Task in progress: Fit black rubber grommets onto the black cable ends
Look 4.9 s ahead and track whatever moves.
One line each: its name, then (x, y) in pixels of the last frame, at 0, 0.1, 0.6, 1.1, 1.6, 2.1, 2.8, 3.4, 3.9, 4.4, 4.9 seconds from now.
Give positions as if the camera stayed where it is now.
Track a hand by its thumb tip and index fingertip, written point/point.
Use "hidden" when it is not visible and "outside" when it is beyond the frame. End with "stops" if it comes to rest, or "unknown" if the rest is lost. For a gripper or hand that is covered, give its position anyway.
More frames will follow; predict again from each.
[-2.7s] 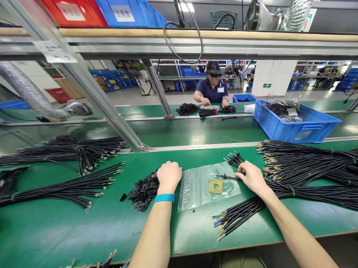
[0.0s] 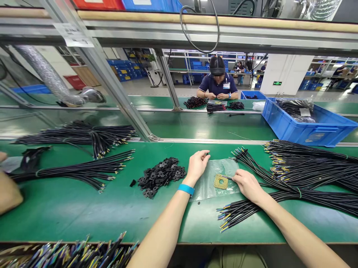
black rubber grommet: (208, 153) (208, 154) (215, 155) (225, 163) (224, 165) (224, 164) (234, 173) (233, 168) (236, 174) (247, 151) (236, 160)
left hand: (208, 156)/(210, 153) (209, 156)/(210, 153) (216, 158)/(215, 152) (225, 165)/(227, 161) (225, 167)/(226, 163) (224, 166)/(226, 164) (235, 175)/(236, 174) (234, 172)/(233, 160) (233, 175)/(238, 158) (203, 157)/(204, 154) (194, 160)/(192, 161)
right hand: (235, 179)/(233, 184) (235, 179)/(233, 183) (236, 173)/(232, 176) (237, 169)/(233, 170) (238, 168)/(234, 169) (238, 169)/(234, 169) (235, 172)/(233, 180) (234, 170)/(231, 172) (235, 173)/(234, 182) (247, 159)/(246, 156) (245, 165)/(245, 166)

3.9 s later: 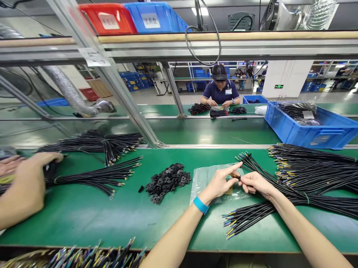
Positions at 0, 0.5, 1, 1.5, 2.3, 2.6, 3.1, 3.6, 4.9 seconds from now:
black rubber grommet: (240, 179) (251, 155) (240, 164) (239, 174) hidden hidden hidden hidden hidden
left hand: (237, 179)/(242, 163) (207, 162)/(208, 159) (199, 166)/(197, 167) (240, 178)/(238, 174) unknown
right hand: (239, 178)/(239, 186) (251, 164)/(250, 160) (249, 169)/(249, 170) (241, 176)/(238, 178) (240, 197)/(241, 193) (240, 217)/(240, 214) (241, 206)/(242, 208) (235, 181)/(234, 185) (238, 181)/(237, 186)

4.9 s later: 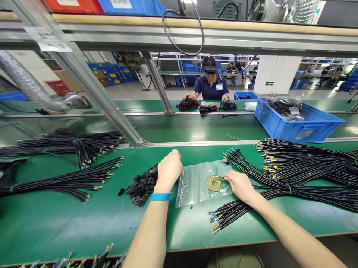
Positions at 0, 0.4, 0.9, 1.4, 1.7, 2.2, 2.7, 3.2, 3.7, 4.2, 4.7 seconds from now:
black rubber grommet: hidden (216, 165) (217, 165) (224, 168) (227, 172) (227, 166) (228, 173) hidden hidden hidden hidden
left hand: (180, 159)/(182, 158) (217, 162)/(219, 162) (218, 165)/(220, 162) (224, 171)/(224, 167) (227, 175)/(229, 172) (227, 170)/(226, 159) (226, 173)/(227, 156) (169, 163)/(170, 167) (181, 157)/(181, 155) (192, 158)/(193, 157) (197, 158)/(199, 155)
right hand: (227, 178)/(226, 182) (228, 172)/(226, 178) (229, 171)/(227, 175) (230, 171)/(227, 174) (229, 171)/(226, 177) (229, 169)/(225, 173) (229, 169)/(228, 178) (235, 166)/(239, 154) (222, 200)/(224, 195) (228, 216)/(231, 211) (226, 179)/(221, 180)

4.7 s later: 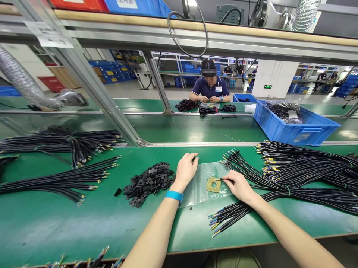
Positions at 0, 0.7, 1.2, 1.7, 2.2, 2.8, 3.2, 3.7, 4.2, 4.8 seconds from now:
black rubber grommet: (195, 157) (214, 163) (218, 167) (222, 169) (227, 173) (228, 175) (227, 171) (229, 164) hidden hidden
left hand: (197, 158)/(199, 156) (215, 164)/(215, 159) (218, 168)/(222, 163) (222, 170)/(222, 162) (227, 173)/(230, 173) (226, 176)/(230, 161) (227, 172)/(225, 157) (206, 160)/(205, 150) (175, 178)/(177, 178) (195, 162)/(196, 161)
right hand: (225, 180)/(221, 181) (229, 172)/(224, 173) (230, 171)/(225, 171) (229, 172)/(225, 172) (228, 172)/(226, 180) (229, 175)/(232, 185) (229, 173)/(226, 177) (235, 165)/(235, 161) (229, 217)/(231, 210) (227, 188)/(226, 188)

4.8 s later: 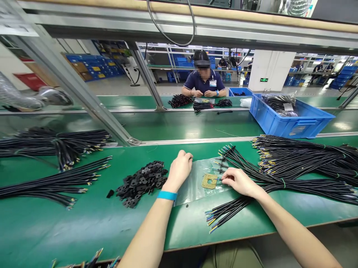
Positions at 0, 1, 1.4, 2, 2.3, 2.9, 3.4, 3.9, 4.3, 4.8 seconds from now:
black rubber grommet: hidden (194, 158) (193, 159) (211, 161) (210, 161) (212, 162) (216, 165) (219, 166) stops
left hand: (190, 159)/(191, 159) (198, 159)/(200, 158) (197, 157)/(199, 157) (210, 161)/(214, 156) (210, 161)/(211, 157) (211, 162)/(215, 157) (216, 165)/(217, 159) (219, 168)/(220, 159) (221, 169)/(225, 160) (221, 166)/(220, 153)
right hand: (223, 183)/(222, 184) (221, 178)/(220, 180) (222, 179)/(223, 185) (226, 166)/(223, 171) (226, 167)/(223, 170) (224, 168)/(221, 172) (225, 168)/(223, 170) (226, 167)/(223, 173) (225, 168)/(224, 176) (224, 166)/(221, 169)

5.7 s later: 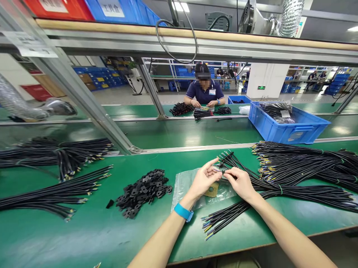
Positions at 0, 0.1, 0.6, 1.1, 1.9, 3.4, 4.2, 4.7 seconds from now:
black rubber grommet: hidden hidden hidden hidden hidden (212, 167) (213, 170) (218, 172)
left hand: (222, 174)/(219, 159) (223, 176)/(220, 159) (222, 178)/(222, 160) (173, 169)/(168, 170) (164, 172)/(166, 172) (210, 165)/(214, 164) (214, 168)/(217, 166) (218, 173)/(220, 168)
right hand: (226, 174)/(223, 176) (226, 174)/(223, 177) (225, 175)/(227, 185) (228, 177)/(229, 169) (222, 191)/(225, 186) (224, 176)/(221, 178) (225, 174)/(222, 180) (225, 175)/(223, 176)

